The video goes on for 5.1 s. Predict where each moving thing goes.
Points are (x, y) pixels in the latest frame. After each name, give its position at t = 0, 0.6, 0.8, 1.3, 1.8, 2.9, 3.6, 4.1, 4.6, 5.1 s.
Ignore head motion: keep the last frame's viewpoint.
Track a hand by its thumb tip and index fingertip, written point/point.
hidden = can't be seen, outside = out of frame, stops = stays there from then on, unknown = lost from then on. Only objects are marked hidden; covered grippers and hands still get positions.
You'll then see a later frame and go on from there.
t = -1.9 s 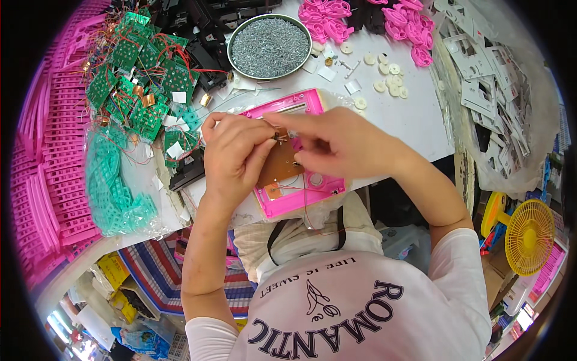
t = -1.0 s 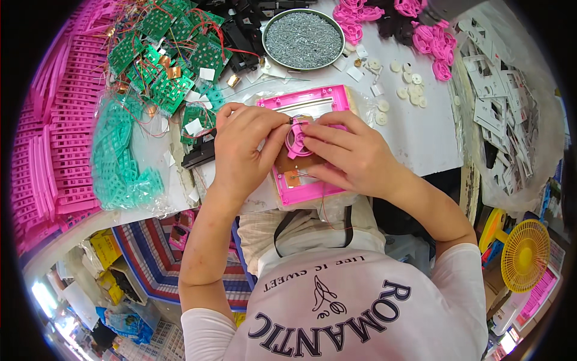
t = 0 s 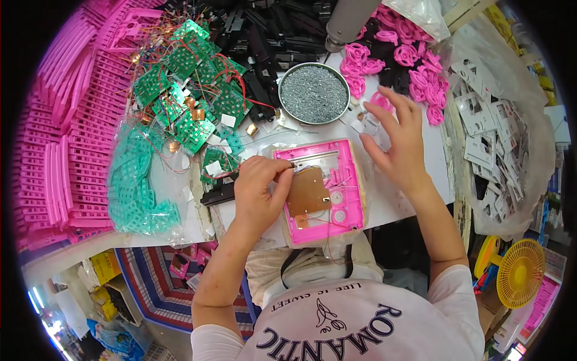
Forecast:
pink wheel knob: (380, 104) (408, 131) stops
black plastic roller mechanism: hidden (266, 54) (337, 166) (309, 197) (310, 188) (309, 194) (313, 189) stops
gray electric screwdriver: (351, 19) (351, 19) (351, 19) (351, 19) (351, 19) (351, 19) (384, 41) (406, 60) (471, 197) (467, 179)
left hand: (287, 171)/(286, 167) (288, 172)/(287, 170) (281, 169)/(280, 164) (285, 178)/(285, 173) (286, 189)/(288, 181) (300, 186)/(293, 186) (309, 90)/(301, 85) (320, 131)/(304, 135) (321, 214)/(325, 205) (297, 179)/(291, 160)
right hand: (364, 129)/(368, 110) (296, 47)/(287, 39) (355, 128)/(336, 132) (324, 192)/(311, 161) (324, 195)/(321, 174) (329, 209)/(313, 186) (426, 57)/(438, 33) (401, 45)/(360, 9) (427, 265)/(409, 201) (428, 211)/(410, 164)

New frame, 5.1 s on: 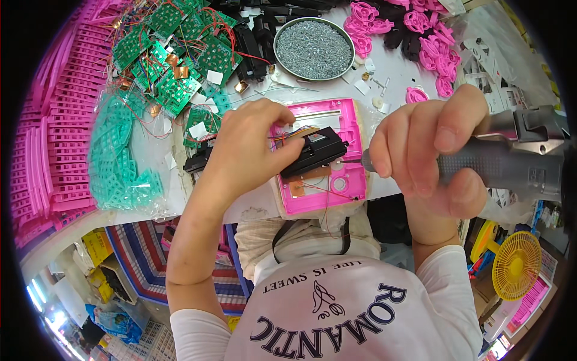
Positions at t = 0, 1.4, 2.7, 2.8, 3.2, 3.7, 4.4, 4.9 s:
black plastic roller mechanism: (312, 153) (307, 154) (310, 152) (313, 144) (313, 109) (311, 119) stops
gray electric screwdriver: (491, 158) (466, 123) outside outside outside outside (418, 8) (438, 18)
left hand: (293, 141)/(286, 119) (299, 175)/(292, 149) (305, 171)/(297, 139) (306, 167)/(286, 125) (303, 163)/(287, 114) (305, 162)/(296, 120) (314, 55)/(307, 49) (320, 47)/(309, 47)
right hand: (475, 190)/(450, 125) (364, 144)/(352, 88) (330, 169)/(306, 120) (330, 157)/(317, 125) (316, 80)/(331, 106) (341, 139)/(318, 109) outside (385, 36)/outside

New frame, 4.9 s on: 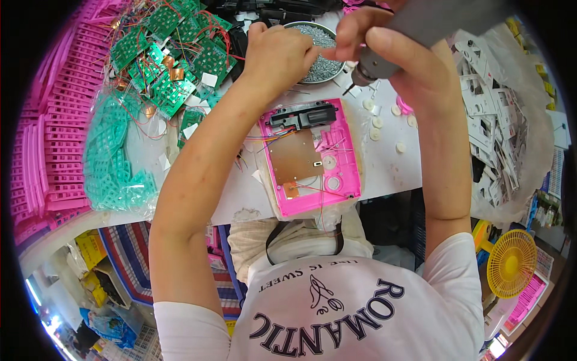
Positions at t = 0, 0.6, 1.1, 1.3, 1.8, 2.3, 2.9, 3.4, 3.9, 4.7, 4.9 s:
pink toy panel with brown circuit board: (310, 158) (310, 158) (310, 158) (310, 158) (313, 158) (167, 274) hidden hidden hidden hidden hidden
pink wheel knob: (404, 105) (404, 105) (404, 105) (404, 105) (404, 105) (408, 100) (319, 156) (327, 158) (329, 161) stops
black plastic roller mechanism: (303, 116) (325, 112) (314, 117) (317, 119) (311, 115) (147, 253) hidden hidden hidden hidden hidden
gray electric screwdriver: (428, 23) (478, 103) (428, 58) (405, 45) (381, 16) hidden hidden (380, 30) stops
left hand: (315, 51)/(304, 51) (328, 134)/(328, 120) (310, 130)/(309, 110) (312, 131)/(313, 109) (309, 128)/(310, 105) (149, 265)/(146, 243) (293, 222)/(299, 204) (318, 205)/(326, 177) (317, 212)/(327, 177) (131, 71)/(124, 68) (120, 44)/(112, 41)
right hand: (375, 40)/outside (408, 100)/(403, 52) (329, 72)/(335, 61) (318, 78)/(327, 70) (328, 79)/(308, 31) (410, 110)/(399, 87) (316, 159)/(317, 148) (330, 154)/(338, 150) (392, 144)/(392, 130) (393, 112)/(391, 105) (395, 119)/(393, 113)

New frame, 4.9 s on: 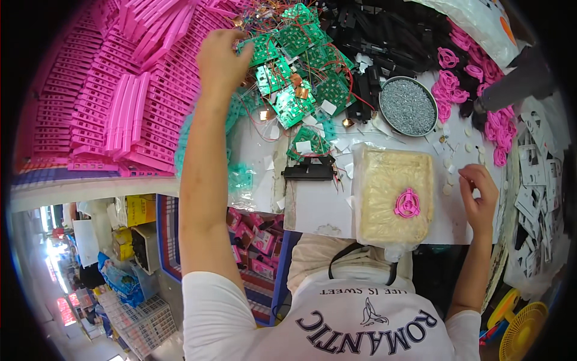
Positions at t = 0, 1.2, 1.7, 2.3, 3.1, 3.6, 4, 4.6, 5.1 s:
pink toy panel with keypad holes: hidden hidden hidden (176, 109) (379, 181) (392, 171) (390, 186) (388, 192) (380, 195)
white printed faceplate: hidden hidden hidden hidden (528, 156) (407, 202) (376, 193) (373, 201) (368, 208)
left hand: (246, 45)/(237, 39) (309, 186)/(312, 174) (109, 99)/(87, 99) (193, 140)/(169, 118) (350, 183)/(349, 160) (349, 190)/(368, 163) (343, 200)/(325, 149) (368, 221)/(339, 163) (355, 222)/(326, 163)
right hand: (464, 178)/(463, 173) (450, 99)/(447, 87) (452, 61)/(447, 54) (448, 202)/(450, 168) (530, 177)/(529, 160) (437, 210)/(441, 184) (413, 199)/(408, 172) (418, 192)/(398, 177) (409, 197)/(390, 185)

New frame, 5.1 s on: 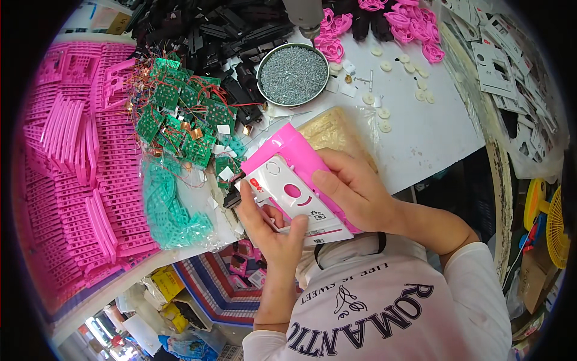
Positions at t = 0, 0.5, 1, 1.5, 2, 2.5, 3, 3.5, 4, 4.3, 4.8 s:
pink toy panel with keypad holes: (299, 182) (299, 183) (286, 180) (281, 187) (277, 179) (278, 183) (298, 185) (313, 171) (297, 134) (325, 167) (325, 164)
white printed faceplate: (294, 202) (292, 202) (277, 190) (272, 197) (268, 191) (279, 196) (302, 201) (310, 180) (293, 148) (322, 195) (309, 144)
left hand: (300, 215)/(241, 182) (302, 214)/(238, 187) (284, 201)/(229, 183) (272, 202)/(230, 179) (269, 196)/(225, 175) (228, 204)/(235, 186) (250, 200)/(255, 186) (266, 207)/(280, 204) (245, 182)/(250, 178) (286, 185)/(292, 171) (332, 204)/(335, 179)
right hand: (314, 174)/(296, 171) (314, 172)/(295, 168) (316, 230)/(295, 176) (318, 241)/(286, 173) (315, 240)/(291, 163) (331, 217)/(315, 185) (326, 171)/(321, 168) (342, 140)/(330, 147) (350, 169)/(341, 119) (372, 161)/(355, 145) (367, 156)/(352, 131)

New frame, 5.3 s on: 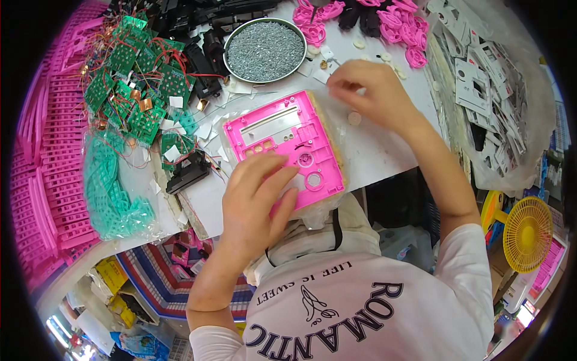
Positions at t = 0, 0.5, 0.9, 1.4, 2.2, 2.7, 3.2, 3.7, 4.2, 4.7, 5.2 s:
gray electric screwdriver: hidden hidden hidden hidden hidden hidden (455, 164) (457, 153) (421, 135) (431, 99) (428, 3)
white printed faceplate: (270, 127) (270, 127) (270, 127) (270, 127) (270, 127) (270, 127) (270, 127) (270, 127) (273, 124) (274, 123) (295, 181)
small white plastic disc: (334, 90) (306, 193) (300, 181) (304, 156) (304, 159) (304, 161) (304, 161) (304, 161) hidden hidden hidden
left hand: (293, 189)/(295, 164) (299, 185)/(302, 188) (299, 189)/(294, 181) (258, 197)/(255, 187) (270, 55)/(266, 54) (272, 46)/(263, 47) (310, 191)/(312, 186) (312, 183)/(308, 169) (305, 178)/(302, 161) (301, 178)/(302, 158) (134, 200)/(131, 194)
right hand: (334, 95)/(330, 86) (318, 203)/(311, 185) (306, 184)/(307, 172) (310, 154)/(316, 146) (311, 152)/(318, 145) unknown

